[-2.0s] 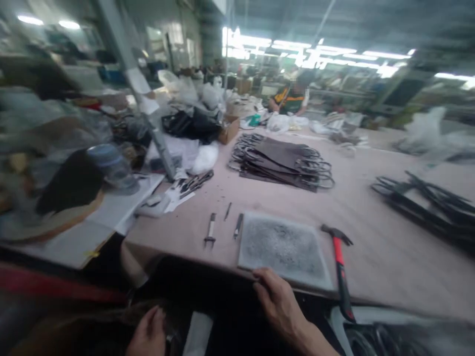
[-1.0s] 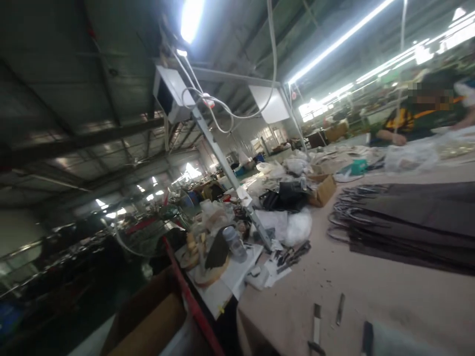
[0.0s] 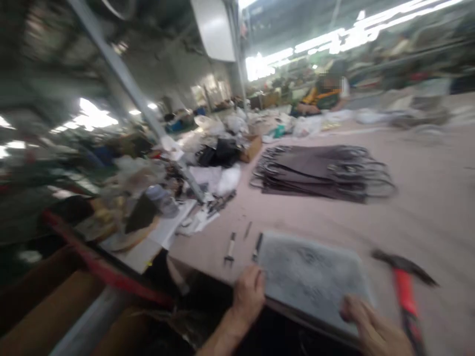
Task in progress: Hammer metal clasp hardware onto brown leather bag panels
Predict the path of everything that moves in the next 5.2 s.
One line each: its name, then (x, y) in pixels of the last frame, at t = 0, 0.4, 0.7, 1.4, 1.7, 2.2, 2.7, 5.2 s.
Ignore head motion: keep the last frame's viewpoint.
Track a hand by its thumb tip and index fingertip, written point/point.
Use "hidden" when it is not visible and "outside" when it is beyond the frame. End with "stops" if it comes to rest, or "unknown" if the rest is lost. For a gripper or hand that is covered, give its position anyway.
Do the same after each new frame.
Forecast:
left hand: (261, 273)/(266, 273) (254, 256)/(257, 254) (237, 243)/(237, 242) (268, 271)/(268, 262) (267, 271)/(268, 263) (259, 261)/(263, 257) (247, 233)/(245, 235) unknown
right hand: (317, 280)/(316, 287) (338, 305)/(336, 303) (314, 307)/(324, 282) (311, 312)/(322, 278) (310, 310)/(322, 277) (309, 309)/(322, 277) (307, 314)/(321, 278) outside

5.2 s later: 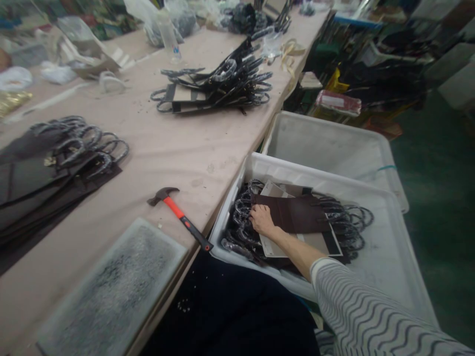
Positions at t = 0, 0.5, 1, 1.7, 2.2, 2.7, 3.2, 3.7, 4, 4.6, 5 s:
brown leather bag panel with handles: (295, 214) (287, 180) (67, 120) (88, 256) (99, 257) (111, 253) (106, 257) (110, 253) stops
right hand: (250, 218)/(250, 218) (281, 175)/(278, 177) unknown

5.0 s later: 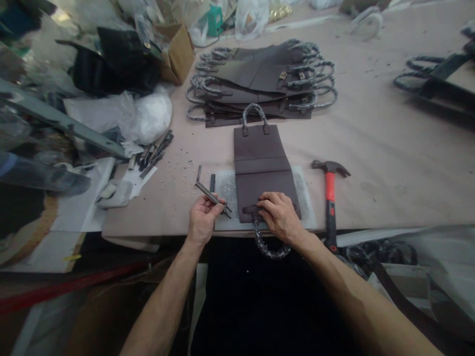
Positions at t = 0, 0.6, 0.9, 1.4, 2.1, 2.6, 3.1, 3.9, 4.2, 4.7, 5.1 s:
claw hammer with red and black handle: (330, 198) (330, 198) (330, 198) (330, 198) (330, 198) (330, 198) (330, 198) (330, 198) (331, 199) (344, 202) (304, 210)
two-pronged metal punch: (212, 198) (231, 214) (231, 216) (230, 216) (232, 214) (234, 219) (233, 212) (242, 206) (245, 205) stops
left hand: (224, 205)/(217, 197) (243, 213)/(242, 209) (243, 215)/(242, 210) (243, 214)/(241, 211) (243, 212)/(242, 209) (244, 214)/(243, 213) (243, 211)/(243, 209) (247, 208)/(250, 205) (247, 210)/(252, 207) stops
right hand: (261, 210)/(258, 207) (260, 210)/(258, 205) (261, 209)/(258, 205) (261, 209)/(258, 206) (262, 210)/(258, 205) (262, 210)/(258, 206) (261, 209)/(258, 205) (263, 210)/(259, 204) (318, 196)/(324, 190) (338, 186)/(341, 191) (314, 225)/(324, 234)

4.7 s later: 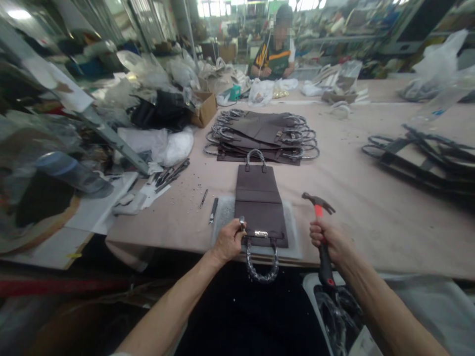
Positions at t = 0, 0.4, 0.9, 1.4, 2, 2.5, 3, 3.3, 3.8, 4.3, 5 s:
claw hammer with red and black handle: (322, 234) (285, 231) (313, 235) (320, 233) (320, 239) stops
two-pronged metal punch: (243, 224) (242, 226) (243, 225) (243, 227) (236, 227) (224, 217) (265, 224) (263, 224) (262, 223) (269, 227) (273, 234)
left hand: (242, 230)/(247, 228) (242, 230)/(247, 228) (242, 231)/(248, 227) (242, 232)/(247, 228) (242, 230)/(244, 228) (238, 220)/(234, 217) (276, 228)/(276, 224) (274, 227)/(273, 223) (273, 226)/(274, 224) (279, 231)/(280, 227) (281, 234)/(284, 232)
right hand: (314, 217)/(316, 222) (287, 236)/(294, 245) (299, 230)/(300, 241) (316, 231)/(319, 244) (277, 237)/(277, 228) (280, 238)/(280, 226) (290, 248)/(284, 241) (290, 247)/(281, 240) (289, 247)/(281, 240) (288, 250)/(279, 241) (291, 251)/(283, 241)

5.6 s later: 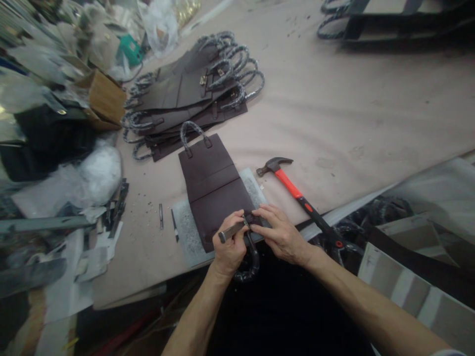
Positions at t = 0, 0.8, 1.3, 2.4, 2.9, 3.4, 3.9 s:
claw hammer with red and black handle: (298, 195) (298, 195) (298, 195) (300, 198) (300, 198) (301, 211) (291, 254)
two-pronged metal punch: (233, 230) (238, 227) (237, 228) (234, 237) (235, 228) (242, 222) (241, 222)
right hand: (264, 232)/(250, 228) (280, 220)/(271, 213) (294, 204)/(296, 194) (250, 208)/(249, 208) (268, 200)/(263, 194) (286, 207)/(289, 205) (289, 271)/(312, 275)

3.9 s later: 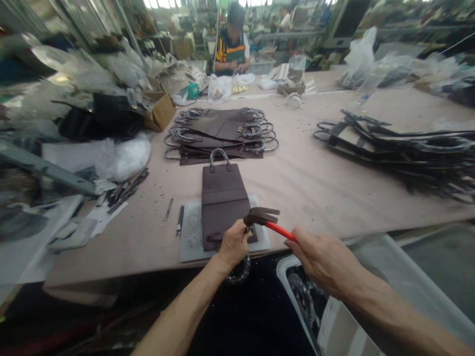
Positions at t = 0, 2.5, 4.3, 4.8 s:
claw hammer with red and black handle: (292, 237) (287, 221) stops
two-pronged metal punch: (247, 227) hidden (148, 224) (148, 224)
right hand: (293, 238)/(302, 249) (248, 237)/(246, 222) (246, 245)/(245, 244) (234, 241)/(233, 238)

